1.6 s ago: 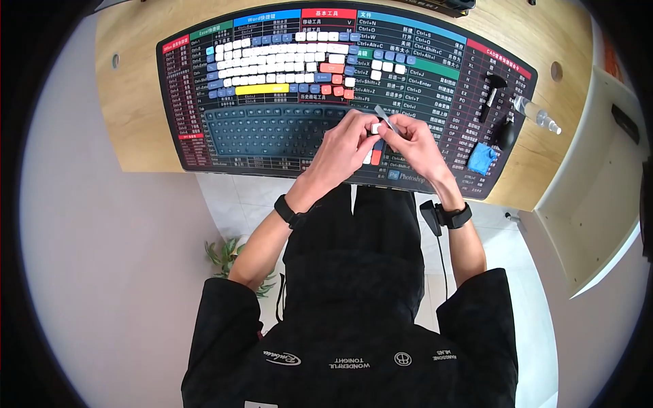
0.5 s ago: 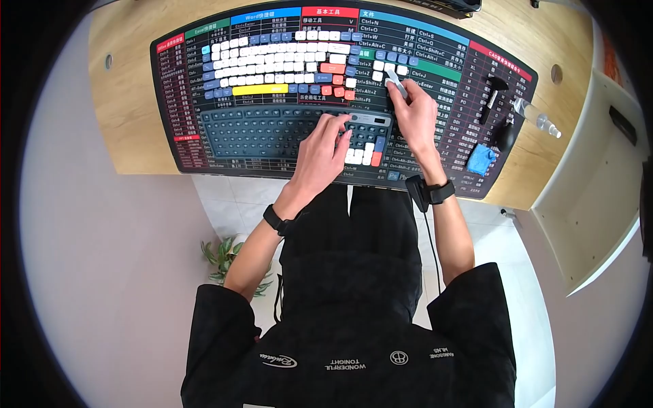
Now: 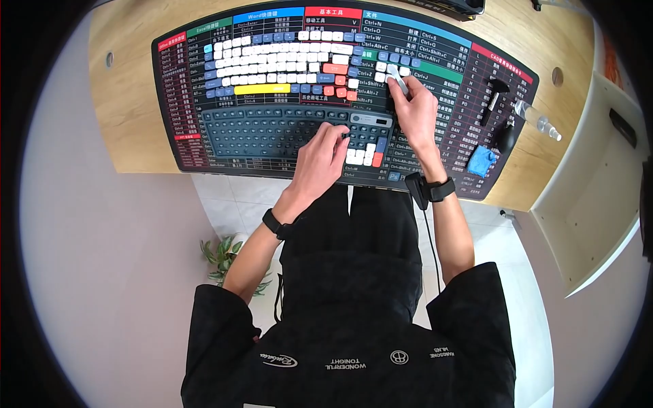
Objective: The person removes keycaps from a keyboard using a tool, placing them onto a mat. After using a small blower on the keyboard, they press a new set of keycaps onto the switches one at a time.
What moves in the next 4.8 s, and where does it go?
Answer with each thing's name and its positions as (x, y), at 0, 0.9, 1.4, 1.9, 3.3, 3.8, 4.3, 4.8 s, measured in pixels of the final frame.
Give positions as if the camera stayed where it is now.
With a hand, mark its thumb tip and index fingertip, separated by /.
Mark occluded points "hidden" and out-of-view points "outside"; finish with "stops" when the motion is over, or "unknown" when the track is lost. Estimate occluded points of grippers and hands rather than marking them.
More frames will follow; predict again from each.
gray keycap puller: (400, 82) (378, 149) (375, 144) (375, 143) (410, 81) (385, 116) (360, 153) (384, 118)
small white keycap: (370, 147) (370, 147) (371, 148) (370, 145) (402, 81) stops
left hand: (346, 142)/(344, 132) (369, 157)/(360, 142) (371, 154)/(363, 142) (371, 153)/(365, 144) (348, 150)/(348, 141) (352, 165)/(347, 149) stops
right hand: (391, 81)/(397, 90) (389, 151)/(394, 151) (381, 142)/(392, 148) (384, 143)/(395, 152) (405, 85)/(412, 95) (405, 131)/(409, 136) (377, 160)/(377, 156) (375, 153)/(386, 154)

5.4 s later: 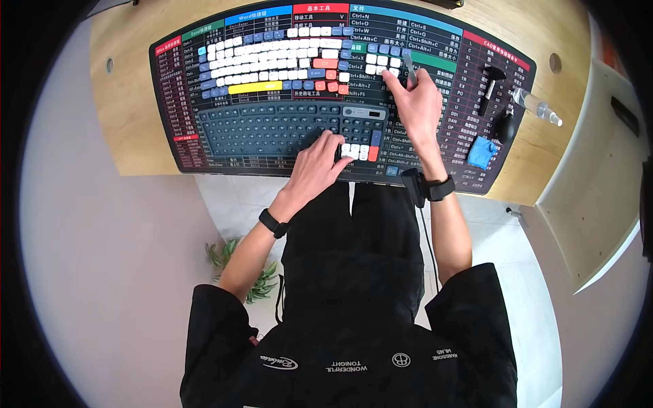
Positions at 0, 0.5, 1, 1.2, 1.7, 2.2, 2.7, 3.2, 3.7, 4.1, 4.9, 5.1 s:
gray keycap puller: (408, 63) (406, 72) (407, 72) (409, 83) (413, 70) (405, 71) (403, 83) (392, 83) (410, 76) (411, 77) (359, 146) (353, 144)
small white keycap: (382, 70) (382, 71) (381, 74) (383, 77) (382, 77) (379, 77) (377, 87) (383, 86) (397, 74) stops
right hand: (384, 74)/(410, 92) (382, 75)/(406, 96) (383, 74)/(407, 97) (388, 84)/(410, 107) (393, 72)/(414, 94) (379, 73)/(407, 96) (382, 87)/(404, 105) (384, 88)/(392, 89) (400, 75)/(404, 83) (402, 77)/(405, 89) (365, 146)/(378, 154) (357, 144)/(371, 149)

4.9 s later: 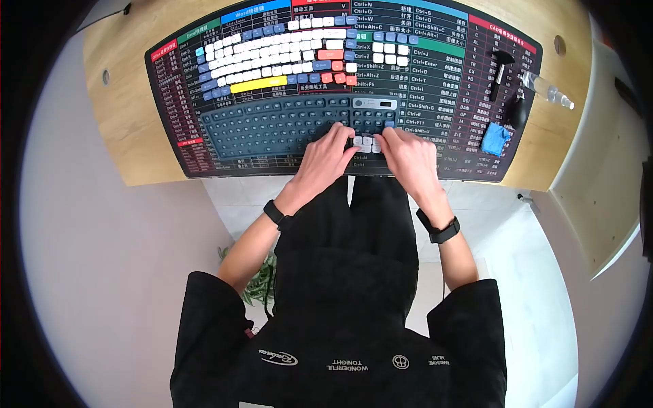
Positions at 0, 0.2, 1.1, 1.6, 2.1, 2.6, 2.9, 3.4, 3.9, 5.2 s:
gray keycap puller: (371, 138) (365, 136) (396, 104) (391, 81) (387, 73) (383, 69) (417, 89) (368, 146) (371, 139) (406, 104)
small white keycap: (358, 140) (358, 140) (362, 118) (382, 85) (378, 74) (376, 69) stops
small white keycap: (367, 142) (367, 142) (367, 142) (367, 142) (367, 142) (367, 142) (367, 142) (367, 142) (367, 140) (394, 108)
left hand: (357, 148)/(349, 135) (356, 148)/(349, 135) (357, 123)/(352, 119) (372, 88)/(376, 86) (364, 99)/(367, 95) (351, 116)/(354, 111) (358, 142)/(353, 135) (367, 148)/(358, 136) (368, 146)/(359, 136) (386, 112)/(391, 103)
right hand: (378, 138)/(392, 145) (369, 136)/(384, 141) (389, 110)/(400, 112) (387, 89)/(391, 96) (384, 76)/(392, 86) (384, 73)/(392, 85) (418, 98)/(425, 115) (384, 146)/(390, 150) (376, 138)/(391, 145) (398, 110)/(400, 120)

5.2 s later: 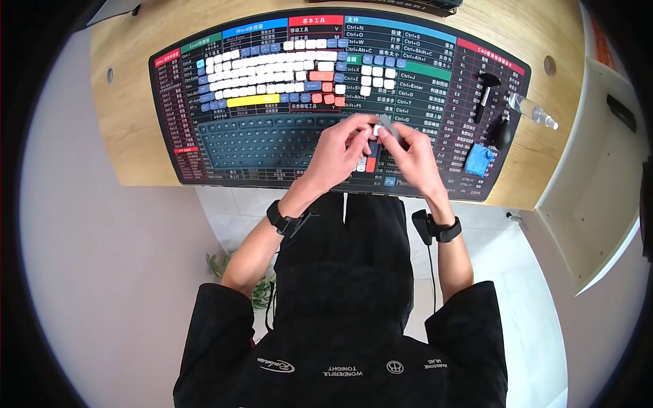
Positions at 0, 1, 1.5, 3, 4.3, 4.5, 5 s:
gray keycap puller: (390, 126) (384, 91) (391, 151) (378, 148) (406, 97) (391, 117) (355, 165)
small white keycap: (377, 130) (377, 93) stops
small white keycap: (363, 160) (363, 160) (363, 160) (370, 149) (388, 96) stops
left hand: (370, 134)/(375, 124) (343, 150)/(344, 137) (360, 171)/(349, 153) (365, 153)/(362, 147) (341, 170)/(336, 159) (343, 176)/(338, 163) (343, 172)/(340, 163)
right hand: (382, 132)/(383, 141) (379, 94)/(387, 109) (402, 152)/(408, 159) (370, 153)/(380, 159) (404, 104)/(406, 120) (382, 157)/(388, 160) (364, 165)/(369, 166)

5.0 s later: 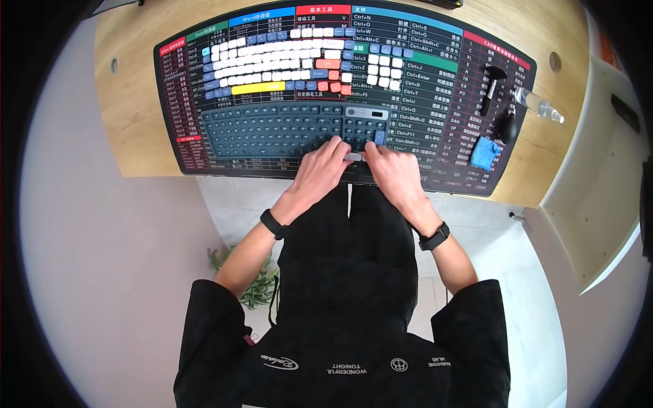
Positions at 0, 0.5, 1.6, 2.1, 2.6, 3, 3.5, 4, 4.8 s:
gray keycap puller: (360, 154) (357, 155) hidden hidden hidden hidden hidden hidden (391, 117)
wide white keycap: (353, 157) (353, 157) (353, 157) (353, 157) (353, 157) (353, 157) (353, 157) (355, 157) (367, 128)
left hand: (349, 161)/(345, 153) (348, 159)/(343, 152) (348, 163)/(343, 155) (349, 161)/(344, 152) (349, 160)/(343, 153) (349, 160)/(342, 154) (349, 160)/(342, 152) (349, 159)/(343, 154) (362, 131)/(357, 126)
right hand: (369, 155)/(375, 156) (360, 151)/(372, 154) (361, 148)/(373, 156) (361, 149)/(372, 156) (359, 147)/(373, 154) (359, 148)/(373, 155) (358, 147)/(374, 153) (367, 154)/(372, 157) (381, 121)/(388, 124)

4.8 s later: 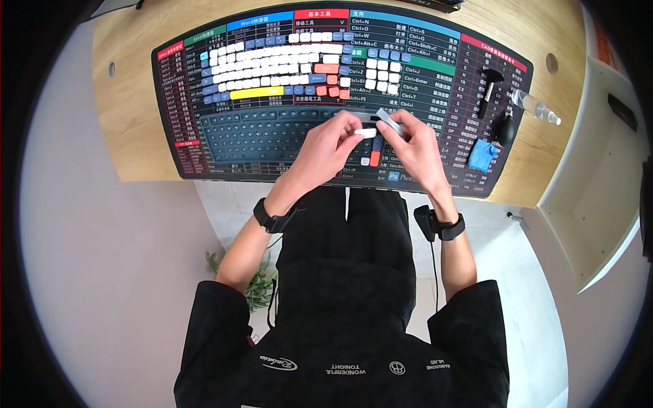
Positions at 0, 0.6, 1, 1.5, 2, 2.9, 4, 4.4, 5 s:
gray keycap puller: (390, 121) (391, 95) (377, 94) (381, 99) (380, 104) (409, 130) (366, 159) (365, 157) (392, 149)
wide white keycap: (365, 133) (376, 97) stops
left hand: (360, 136)/(355, 130) (359, 113)/(359, 96) (356, 135)/(366, 103) (370, 136)/(367, 102) (373, 135)/(367, 102) (358, 161)/(349, 144) (364, 165)/(356, 158) stops
right hand: (380, 126)/(386, 128) (386, 99)/(392, 109) (380, 99)/(383, 104) (387, 106)/(388, 108) (385, 113)/(385, 103) (405, 135)/(410, 145) (378, 163)/(382, 162) (370, 156)/(382, 162) (383, 153)/(389, 159)

